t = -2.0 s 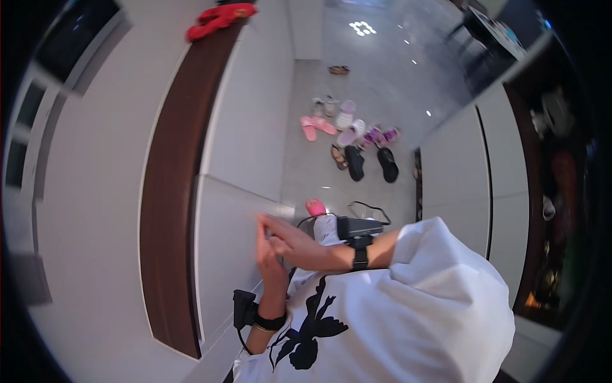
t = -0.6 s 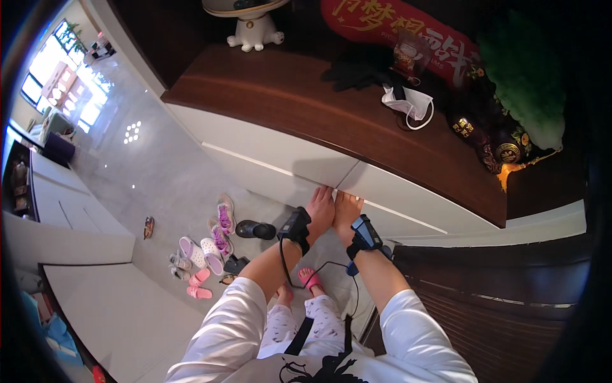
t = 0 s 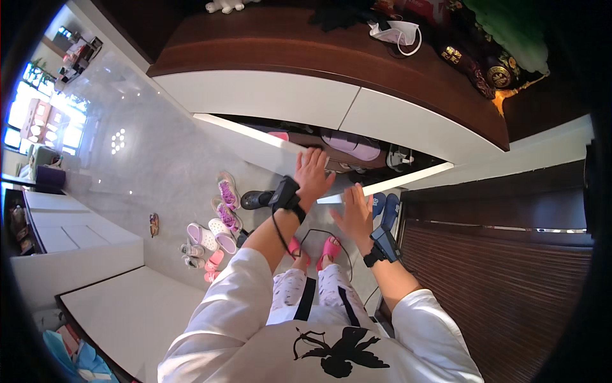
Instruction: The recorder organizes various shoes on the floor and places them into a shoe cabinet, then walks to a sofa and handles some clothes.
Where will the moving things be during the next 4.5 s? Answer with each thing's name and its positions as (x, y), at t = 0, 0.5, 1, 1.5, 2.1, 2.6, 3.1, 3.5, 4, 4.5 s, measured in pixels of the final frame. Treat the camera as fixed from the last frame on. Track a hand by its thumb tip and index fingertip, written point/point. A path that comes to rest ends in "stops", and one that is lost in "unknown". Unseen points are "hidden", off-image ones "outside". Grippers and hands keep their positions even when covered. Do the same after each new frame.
white cabinet door: (263, 153) (246, 176) (235, 178) (257, 195) stops
white cabinet door: (390, 183) (404, 224) (410, 227) (398, 234) (346, 236) stops
black clog: (242, 237) (242, 237) (242, 237) (242, 237) (242, 237) (268, 236) (267, 239) (280, 234) stops
black clog: (257, 199) (257, 199) (257, 199) (257, 199) (257, 199) (271, 192) (301, 221) (303, 226) (303, 224) (294, 230)
left hand: (331, 174)/(324, 152) (274, 234)/(275, 226) (258, 245)/(250, 227) (270, 298)/(263, 288) (251, 268)/(246, 263) (261, 237)/(259, 229) (269, 241)/(265, 240) (292, 246)/(293, 243) (270, 241)/(271, 240) (232, 248)/(232, 246)
right hand: (335, 212)/(348, 191) (387, 272)/(386, 267) (414, 278)/(413, 273) (355, 292)/(351, 285) (269, 236)/(265, 230) (274, 210)/(272, 204) (297, 238)/(298, 229) (297, 250)/(295, 236) (300, 246)/(299, 240) (283, 238)/(282, 235)

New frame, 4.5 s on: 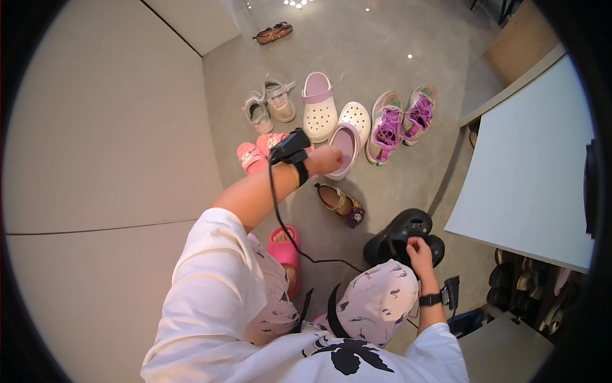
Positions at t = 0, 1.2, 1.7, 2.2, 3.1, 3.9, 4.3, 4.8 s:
white cabinet door: (526, 177) (526, 177) (526, 177) (526, 177) (577, 149) (514, 28) (519, 39) (502, 30)
white and lilac clog: (319, 107) (314, 141) (329, 107) (377, 123) (379, 252) (501, 226) hidden (567, 91)
white and lilac clog: (348, 139) (365, 139) (396, 124) (421, 158) (436, 234) (539, 213) hidden hidden
left hand: (337, 165)/(337, 164) (306, 124)/(300, 122) (317, 106)/(328, 106) (390, 187)/(405, 187) unknown
right hand: (408, 246)/(409, 242) (352, 160)/(364, 137) (350, 154)/(387, 124) (385, 162)/(404, 141) (403, 238)/(396, 227) (520, 236)/(527, 219) unknown

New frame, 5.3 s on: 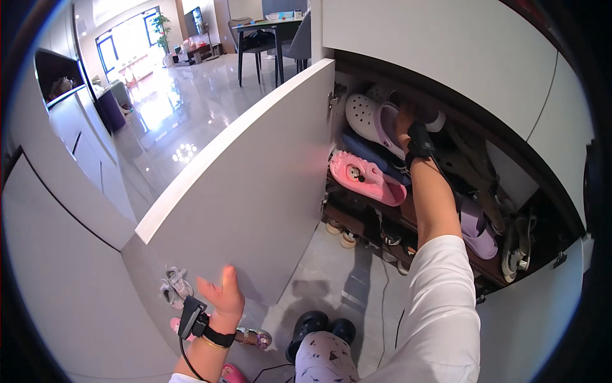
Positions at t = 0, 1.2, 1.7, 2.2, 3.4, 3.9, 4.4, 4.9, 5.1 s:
white cabinet door: (244, 196) (259, 264) stops
sneaker with purple laces: (243, 271) (243, 271) (243, 271) (243, 271) (243, 271) (243, 271) (243, 271) (243, 271) (229, 281)
left hand: (228, 266)/(215, 254) (319, 300)/(332, 292) (388, 186)/(383, 156) (384, 155)/(392, 133) (355, 211)/(351, 183) (348, 280)/(348, 267) (274, 346)/(276, 337) (251, 321)/(248, 312) (258, 302)/(252, 287)
right hand: (404, 112)/(406, 97) (415, 159)/(414, 153) (407, 175)/(407, 152) (405, 156)/(398, 146) (378, 194)/(382, 182) (349, 265)/(342, 254) (288, 337)/(283, 333) (256, 312)/(248, 303) (253, 287)/(252, 274)

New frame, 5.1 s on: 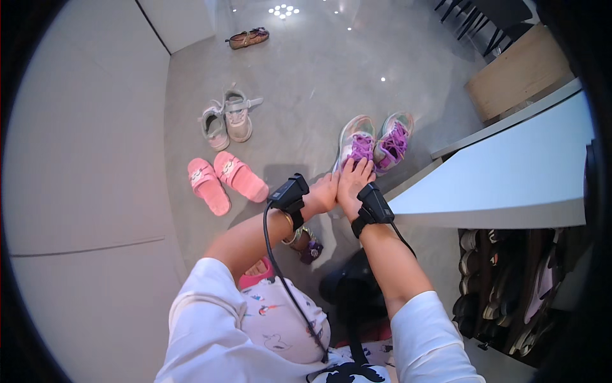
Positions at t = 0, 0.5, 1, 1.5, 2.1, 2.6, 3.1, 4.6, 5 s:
sneaker with purple laces: (356, 148) (356, 147) (353, 145) (342, 147) (363, 128) (358, 133) stops
sneaker with purple laces: (393, 142) (391, 137) (353, 187) (367, 175) (397, 144) (389, 155) stops
small pink slipper: (208, 187) (208, 187) (208, 187) (208, 187) (208, 187) (198, 178) (202, 186) (236, 205) (199, 187)
small pink slipper: (241, 176) (241, 176) (241, 176) (241, 176) (241, 176) (230, 171) (239, 174) (260, 194) (209, 179)
sparkly child's shoe with purple bow: (304, 244) (304, 244) (304, 244) (304, 244) (304, 244) (304, 244) (304, 244) (286, 231) (287, 234)
left hand: (336, 195)/(340, 173) (352, 202)/(354, 173) (326, 164)/(334, 152) (316, 165)/(323, 155) (360, 158)/(359, 136) (228, 185)/(213, 176) (206, 190)/(200, 192) (252, 206)/(248, 195) (232, 196)/(228, 178)
right hand: (344, 173)/(355, 157) (369, 165)/(382, 150) (356, 175)/(359, 155) (319, 169)/(328, 169) (359, 147)/(372, 143) (247, 192)/(242, 178) (247, 176)/(243, 175) (297, 250)/(291, 239) (292, 244)/(290, 234)

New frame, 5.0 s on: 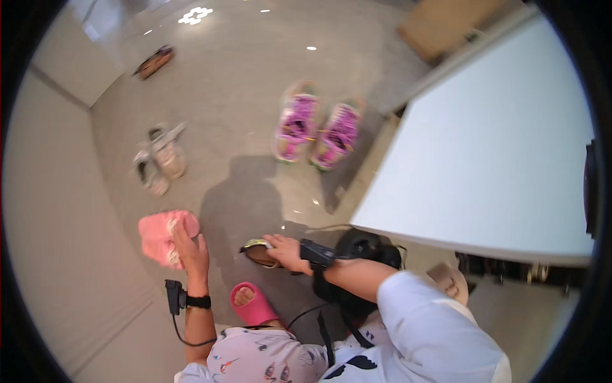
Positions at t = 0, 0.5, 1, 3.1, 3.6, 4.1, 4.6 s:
white cabinet door: (488, 158) (479, 135) (510, 175) (523, 146) stops
white cabinet door: (521, 316) (521, 316) (521, 316) (505, 330) (531, 244) (508, 240) (508, 240)
black clog: (349, 249) (349, 249) (349, 249) (349, 249) (356, 257) (364, 266) (341, 262)
black clog: (376, 260) (376, 260) (376, 260) (376, 260) (376, 260) (383, 278) (370, 279)
sparkly child's shoe with purple bow: (265, 253) (301, 262) stops
left hand: (196, 238)/(184, 223) (367, 244)/(383, 216) (459, 246)/(482, 223) (478, 301)/(495, 287) (498, 232)/(511, 225) (374, 250)/(381, 233) (321, 274)/(319, 263)
right hand: (274, 257)/(268, 248) (329, 241)/(331, 219) (442, 237)/(451, 218) (462, 322)/(484, 306) (491, 243)/(511, 230) (396, 277)/(409, 254) (374, 298)/(398, 267)

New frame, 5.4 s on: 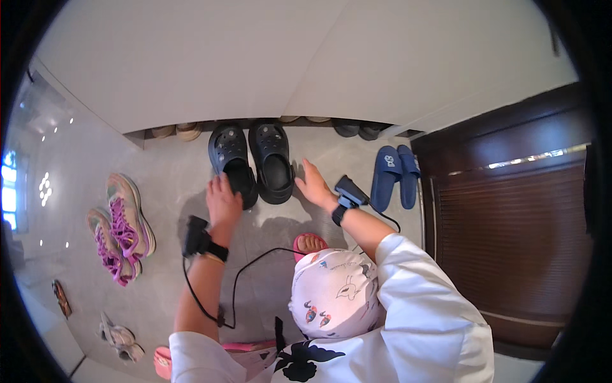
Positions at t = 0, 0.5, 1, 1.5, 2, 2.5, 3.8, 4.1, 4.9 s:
blue slipper: (385, 178) (385, 178) (385, 178) (373, 192) (310, 175) (318, 187) (302, 198) (302, 198) hidden
blue slipper: (407, 176) (407, 176) (410, 172) (392, 176) (336, 157) (344, 176) (327, 173) (327, 173) hidden
sparkly child's shoe with purple bow: (199, 326) (199, 326) (199, 326) (199, 326) (199, 326) hidden (190, 324) (186, 351) hidden
left hand: (237, 193)/(224, 172) (298, 249)/(298, 237) (348, 213)/(345, 198) (363, 215)/(355, 193) (316, 192)/(298, 175) (225, 297)/(225, 291) (199, 343)/(184, 331) (212, 378)/(184, 361) unknown
right hand: (297, 179)/(305, 157) (367, 237)/(372, 221) (386, 190)/(401, 182) (378, 192)/(381, 185) (321, 173)/(328, 163) (319, 210)/(311, 192) (258, 279)/(237, 260) (212, 364)/(212, 347) unknown

